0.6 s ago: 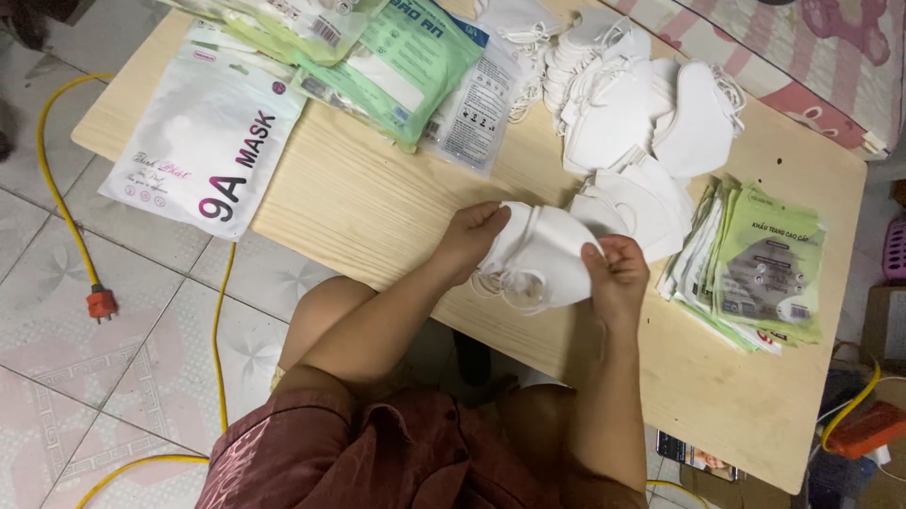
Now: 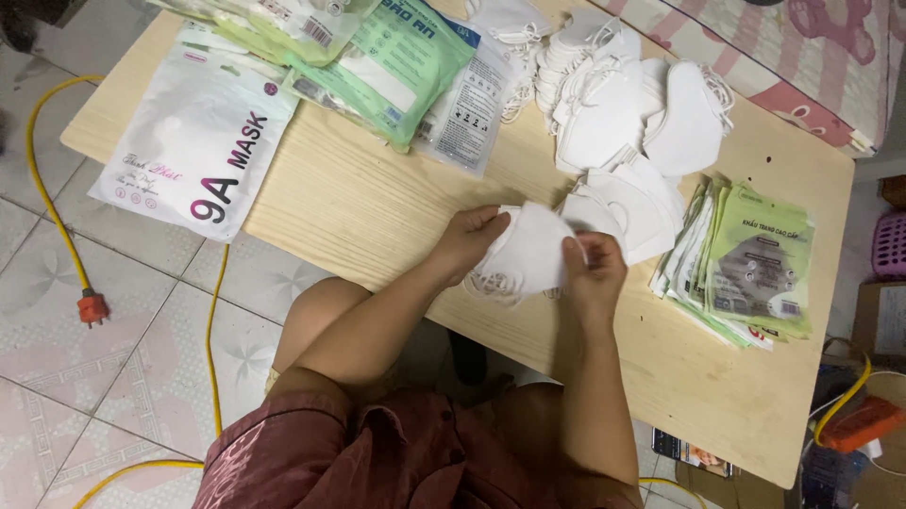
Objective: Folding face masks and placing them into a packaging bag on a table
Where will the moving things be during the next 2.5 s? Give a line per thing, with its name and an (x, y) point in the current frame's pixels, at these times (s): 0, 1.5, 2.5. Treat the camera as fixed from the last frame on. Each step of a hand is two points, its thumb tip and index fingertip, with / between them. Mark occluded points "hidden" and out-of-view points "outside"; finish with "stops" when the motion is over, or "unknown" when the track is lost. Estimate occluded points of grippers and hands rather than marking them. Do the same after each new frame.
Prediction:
right hand: (566, 235)/(579, 236) (638, 237)/(648, 238) (589, 233)/(615, 228)

